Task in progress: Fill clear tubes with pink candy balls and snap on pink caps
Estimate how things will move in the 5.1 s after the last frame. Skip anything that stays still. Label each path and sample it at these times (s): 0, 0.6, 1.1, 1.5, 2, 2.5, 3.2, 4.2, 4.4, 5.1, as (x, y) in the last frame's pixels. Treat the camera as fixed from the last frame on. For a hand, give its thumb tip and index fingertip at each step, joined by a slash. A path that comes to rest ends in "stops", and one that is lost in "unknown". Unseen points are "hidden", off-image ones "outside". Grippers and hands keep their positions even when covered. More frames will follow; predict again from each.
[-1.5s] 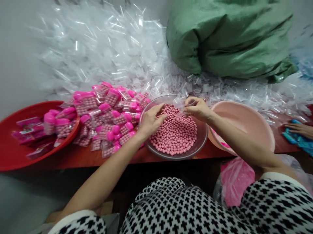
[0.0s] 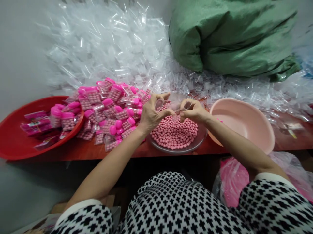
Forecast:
bunch of clear tubes: (169, 106) (167, 104) (162, 96) (171, 108) (168, 109) (174, 126) (168, 115) (180, 130) (177, 118) (168, 113)
clear tube: hidden hidden hidden hidden hidden hidden hidden (209, 104) (206, 114) (191, 113)
left hand: (178, 113)/(167, 101) (170, 109)/(165, 101) (164, 97)/(155, 89) (175, 112)/(173, 100) (176, 114)/(170, 97) (178, 121)/(168, 95) (179, 117)/(168, 94) (182, 133)/(194, 120) (185, 126)/(183, 100) (177, 113)/(168, 95)
right hand: (180, 116)/(182, 110) (176, 109)/(173, 102) (177, 109)/(173, 93) (179, 107)/(177, 96) (173, 115)/(170, 97) (168, 141)/(163, 111) (194, 101)/(196, 99) (207, 95)/(207, 102) (202, 106)/(202, 110) (183, 117)/(189, 112)

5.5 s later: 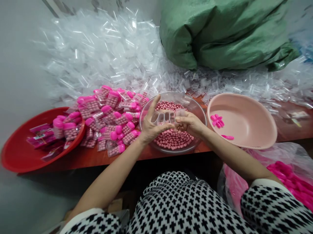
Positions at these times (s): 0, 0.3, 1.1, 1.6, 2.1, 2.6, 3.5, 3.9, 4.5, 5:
bunch of clear tubes: (165, 118) (163, 115) (176, 116) hidden hidden hidden hidden hidden hidden hidden
clear tube: (181, 116) (178, 118) hidden hidden hidden (168, 118) (176, 118) (177, 117) (181, 122) (178, 124)
pink cap: hidden hidden hidden hidden hidden hidden hidden hidden (218, 109) (185, 122)
left hand: (175, 126)/(159, 95) (168, 114)/(152, 93) (164, 100)/(167, 101) unknown
right hand: (172, 120)/(172, 121) (176, 125)/(177, 122) (174, 129)/(170, 106) (174, 124)/(170, 117) (174, 124)/(168, 106) (171, 122)/(171, 118) (178, 121)/(179, 119) (217, 115)/(215, 115) (214, 113)/(213, 110) (183, 127)/(185, 124)

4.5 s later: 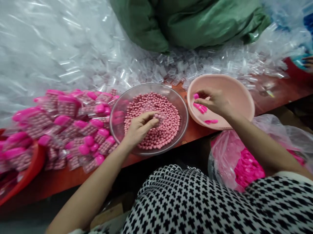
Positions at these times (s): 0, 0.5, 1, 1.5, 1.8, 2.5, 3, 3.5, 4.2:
clear tube: (156, 119) (153, 122) (153, 120) (155, 123) (153, 124) (132, 122) hidden hidden hidden
pink cap: (196, 96) (160, 120) (157, 117) (161, 119) (157, 120) (135, 115) hidden hidden hidden
left hand: (161, 121)/(160, 115) (158, 123)/(162, 118) (154, 120)/(158, 115) (156, 123)/(161, 117) (153, 122)/(158, 117) (127, 121)/(130, 113) (108, 122)/(106, 116) (112, 121)/(107, 108) (140, 117)/(140, 108)
right hand: (193, 101)/(192, 98) (159, 126)/(161, 121) (158, 125)/(156, 114) (158, 115)/(153, 117) (151, 116)/(149, 118) (149, 94)/(138, 120) (200, 105)/(201, 104) (184, 98)/(183, 97) (148, 111)/(149, 109)

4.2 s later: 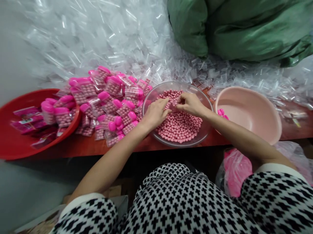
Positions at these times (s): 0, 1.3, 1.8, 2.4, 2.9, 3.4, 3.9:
clear tube: (173, 105) (182, 113) (181, 108) (202, 113) (186, 109) (181, 110) (177, 113)
pink cap: hidden (229, 112) (222, 113) (228, 104) (194, 111) (187, 106) (181, 110)
left hand: (169, 109)/(172, 102) (184, 115)/(180, 111) (185, 108)/(181, 104) (210, 112)/(204, 109) (192, 110)/(187, 105) (185, 113)/(188, 107) (180, 114)/(184, 110)
right hand: (177, 106)/(178, 105) (183, 119)/(185, 117) (220, 114)/(223, 119) (224, 106)/(225, 107) (192, 113)/(191, 107) (188, 110)/(183, 105) (185, 113)/(184, 115)

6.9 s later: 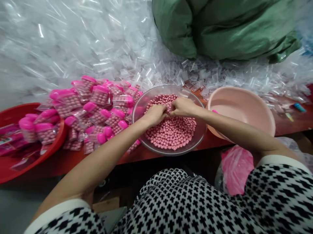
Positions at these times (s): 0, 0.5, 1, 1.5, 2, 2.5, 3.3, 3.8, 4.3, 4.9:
clear tube: (169, 109) (172, 114) (178, 123) (177, 116) (181, 118) (167, 111) (173, 114) (171, 117) (172, 116) (174, 118)
pink cap: (215, 112) (215, 112) (215, 112) (215, 112) (216, 99) (184, 109) (179, 110) (176, 114) (181, 113) (179, 115)
left hand: (167, 115)/(166, 115) (176, 119)/(174, 118) (180, 128)/(177, 128) (181, 117)/(179, 113) (185, 118)/(183, 115) (172, 108)/(171, 105) (176, 115)/(179, 109) (174, 117)/(179, 113) (177, 115)/(181, 110) (175, 116)/(180, 112)
right hand: (170, 114)/(173, 111) (177, 116)/(171, 108) (179, 119)/(176, 119) (220, 117)/(220, 112) (212, 108)/(212, 100) (179, 118)/(182, 104) (181, 114)/(175, 105) (178, 119)/(173, 115) (194, 108)/(184, 105) (178, 108)/(174, 113)

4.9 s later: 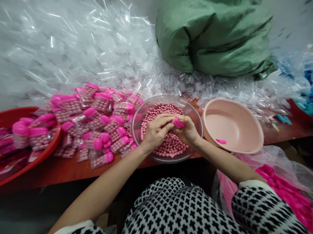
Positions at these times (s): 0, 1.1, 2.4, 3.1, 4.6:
left hand: (175, 123)/(179, 120) (173, 119)/(175, 116) (130, 97)/(127, 87) (169, 119)/(168, 116) (177, 120)/(173, 115)
right hand: (178, 116)/(174, 121) (174, 108)/(169, 118) (212, 115)/(210, 117) (168, 115)/(169, 110) (201, 122)/(198, 117)

